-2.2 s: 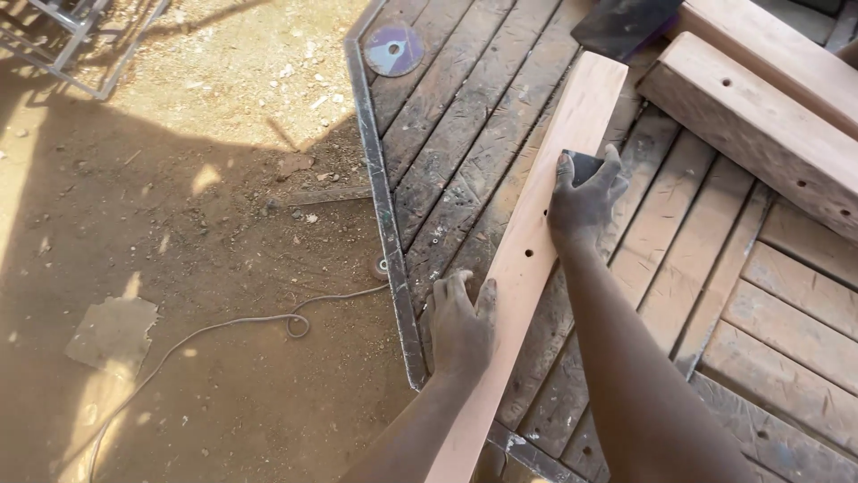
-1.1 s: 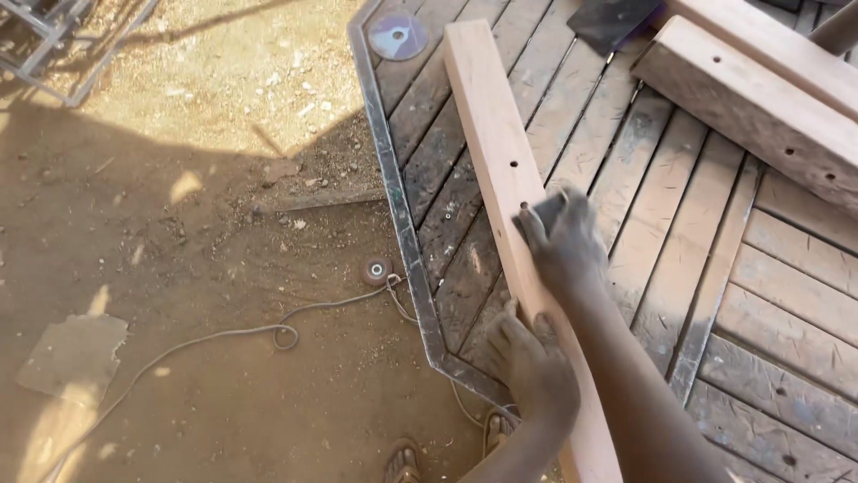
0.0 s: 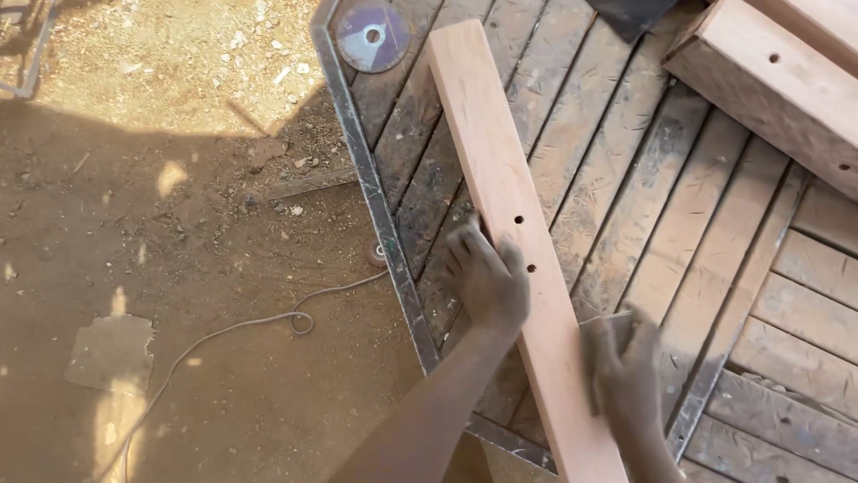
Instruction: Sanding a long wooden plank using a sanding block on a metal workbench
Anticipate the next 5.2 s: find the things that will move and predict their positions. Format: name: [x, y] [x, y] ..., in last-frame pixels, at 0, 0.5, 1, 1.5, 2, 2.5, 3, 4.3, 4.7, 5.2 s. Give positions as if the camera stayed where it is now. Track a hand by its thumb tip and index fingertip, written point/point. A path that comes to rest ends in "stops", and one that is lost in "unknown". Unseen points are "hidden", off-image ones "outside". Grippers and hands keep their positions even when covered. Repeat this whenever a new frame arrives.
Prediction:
long wooden plank: [539, 295] [538, 296] [536, 288] [530, 258] [505, 176] [471, 124] [459, 72] [507, 172] [522, 248] [536, 289]
small dark sanding block: [603, 346] [553, 214] [540, 216] [508, 135] [535, 189] [488, 160] [455, 84] [451, 81] [546, 324] [543, 318]
left hand: [511, 235]/[473, 223] [481, 136]/[453, 131] [476, 138]/[453, 131] [471, 135]/[453, 130] [430, 10]/[444, 8] outside/[429, 9] [419, 16]/[428, 27] [429, 13]/[433, 28] [434, 72]/[424, 45] [462, 162]/[446, 115]
right hand: [589, 321]/[617, 314] [536, 192]/[572, 187] [519, 196]/[550, 190] [493, 115]/[526, 108] [521, 172]/[543, 168] [465, 153]/[517, 133] [428, 71]/[487, 49] [437, 75]/[486, 32] [528, 310]/[581, 288] [527, 309]/[578, 283]

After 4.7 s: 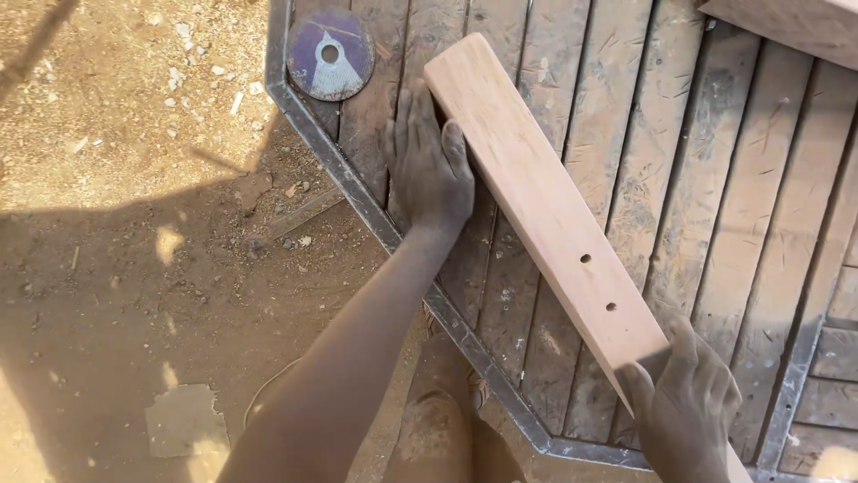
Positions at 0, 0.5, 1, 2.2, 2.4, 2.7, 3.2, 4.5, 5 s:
long wooden plank: [610, 309] [615, 315] [595, 283] [607, 296] [581, 304] [618, 317] [640, 357] [627, 326] [626, 344]
small dark sanding block: [650, 373] [646, 368] [630, 346] [637, 354] [563, 220] [670, 367] [647, 288] [682, 334] [654, 286]
left hand: [447, 125]/[420, 84] [495, 197]/[465, 153] [493, 192]/[463, 152] [493, 195]/[465, 155] [498, 188]/[463, 155] [485, 193]/[473, 156] [508, 201]/[485, 167] [589, 164]/[510, 152] [590, 163]/[512, 151]
right hand: [626, 362]/[677, 318] [627, 365]/[675, 317] [610, 342]/[659, 296] [613, 346]/[666, 302] [542, 215]/[587, 169] [642, 367]/[685, 346] [628, 275]/[651, 268] [664, 324]/[688, 317] [633, 281]/[668, 268]

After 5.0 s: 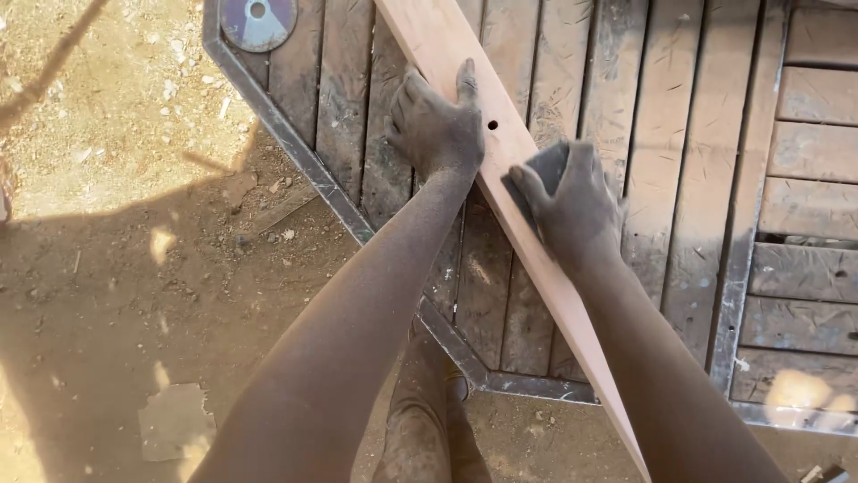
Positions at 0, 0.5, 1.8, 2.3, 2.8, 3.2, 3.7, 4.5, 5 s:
long wooden plank: [536, 255] [532, 256] [564, 258] [492, 125] [471, 86] [430, 39] [402, 2] [464, 70] [510, 154]
small dark sanding block: [539, 177] [525, 162] [696, 480] [499, 153] [524, 137] outside outside [541, 182] hidden
left hand: [467, 63]/[409, 70] [473, 65]/[418, 73] [472, 70]/[423, 75] [440, 67]/[412, 73] outside outside outside outside outside
right hand: [513, 168]/[555, 162] [497, 156]/[539, 150] [633, 426]/[688, 368] [478, 167]/[530, 114] [474, 55]/[511, 69] outside outside [461, 127]/[515, 113] unknown

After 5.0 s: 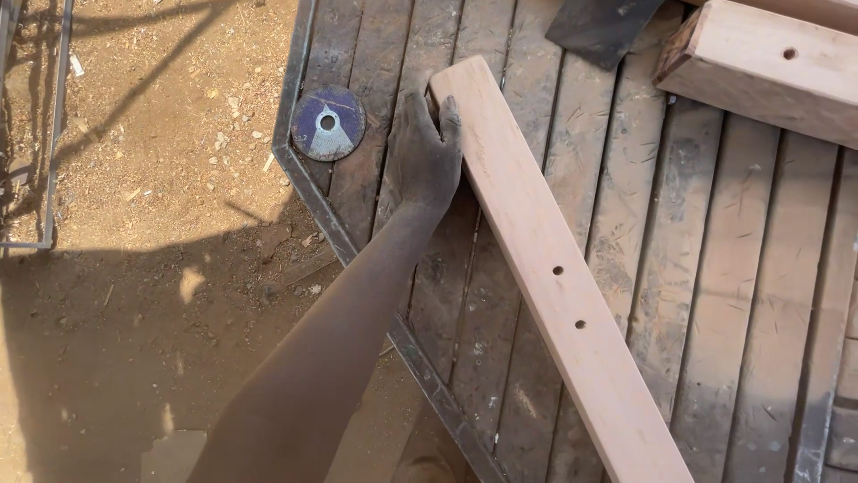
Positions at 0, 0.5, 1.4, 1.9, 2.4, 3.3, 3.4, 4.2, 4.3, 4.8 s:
long wooden plank: [574, 311] [583, 337] [543, 247] [554, 318] [553, 318] [565, 327] [545, 340] [543, 247] [543, 306] [535, 231]
small dark sanding block: hidden hidden [556, 274] [534, 215] [525, 198] [556, 205] [553, 255] [578, 272] [557, 217] [554, 265]
left hand: [448, 103]/[425, 87] [484, 228]/[466, 189] [429, 121]/[436, 81] [443, 105]/[449, 85] [449, 99]/[450, 85] [463, 107]/[461, 90] [462, 101]/[460, 90] [464, 100]/[463, 86] [458, 101]/[461, 88] [458, 105]/[461, 89]

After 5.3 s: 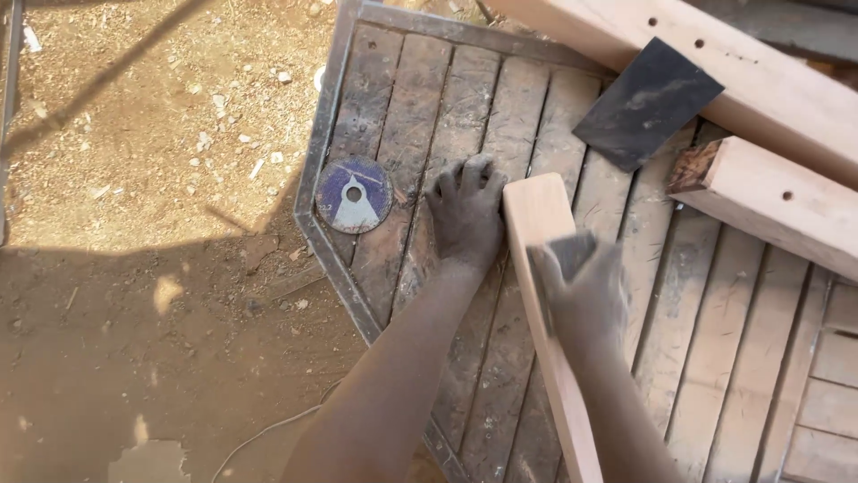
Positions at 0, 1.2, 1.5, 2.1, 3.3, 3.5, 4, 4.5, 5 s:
long wooden plank: [558, 369] [596, 392] [584, 393] [590, 377] [582, 358] [593, 384] [601, 411] [611, 446] [605, 445]
small dark sanding block: [563, 260] [580, 223] [620, 379] [591, 253] [581, 227] [589, 261] [614, 333] outside outside
left hand: [495, 192]/[499, 176] [501, 198]/[508, 185] [505, 196]/[509, 181] [500, 197]/[507, 185] [498, 194]/[504, 184] [500, 193]/[506, 184] [511, 194]/[511, 178] [513, 197]/[513, 183] [532, 239]/[522, 216]
right hand: [538, 245]/[592, 247] [566, 207]/[608, 217] [601, 340]/[637, 357] [573, 233]/[615, 249] [564, 200]/[605, 220] [574, 242]/[617, 256] [602, 318]/[629, 324] outside outside

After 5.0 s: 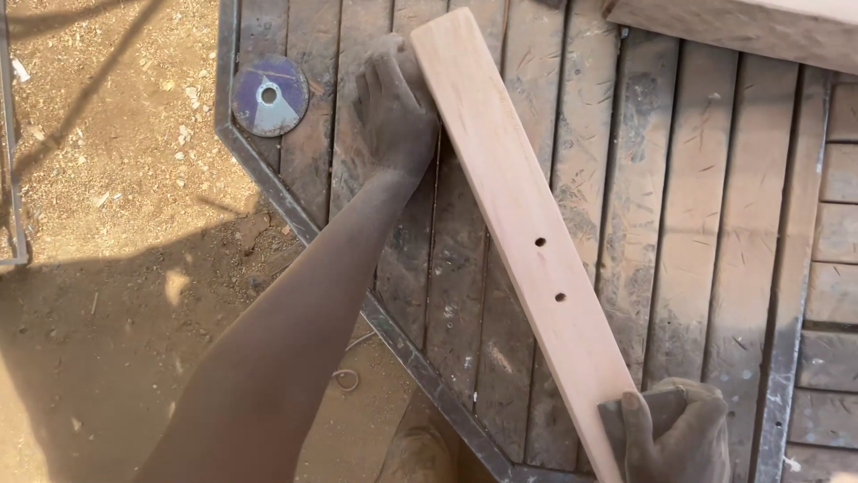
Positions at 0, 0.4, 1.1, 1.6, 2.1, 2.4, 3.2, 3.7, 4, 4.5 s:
long wooden plank: [560, 298] [571, 316] [635, 334] [668, 319] [702, 385] [674, 377] [673, 400] [666, 381] [660, 379] [658, 377]
small dark sanding block: [641, 419] [708, 475] outside outside outside outside outside outside outside outside
left hand: [428, 73]/[410, 45] [573, 393]/[665, 394] [659, 444]/[713, 410] [654, 354]/[718, 346] [633, 350]/[678, 348] [605, 371]/[657, 326] [628, 396]/[666, 331] [659, 239]/[621, 253] [645, 238]/[620, 258] [650, 242]/[630, 257]
right hand: [635, 393]/[676, 395] [742, 449]/[738, 437] outside outside/[833, 478] outside outside outside outside outside outside

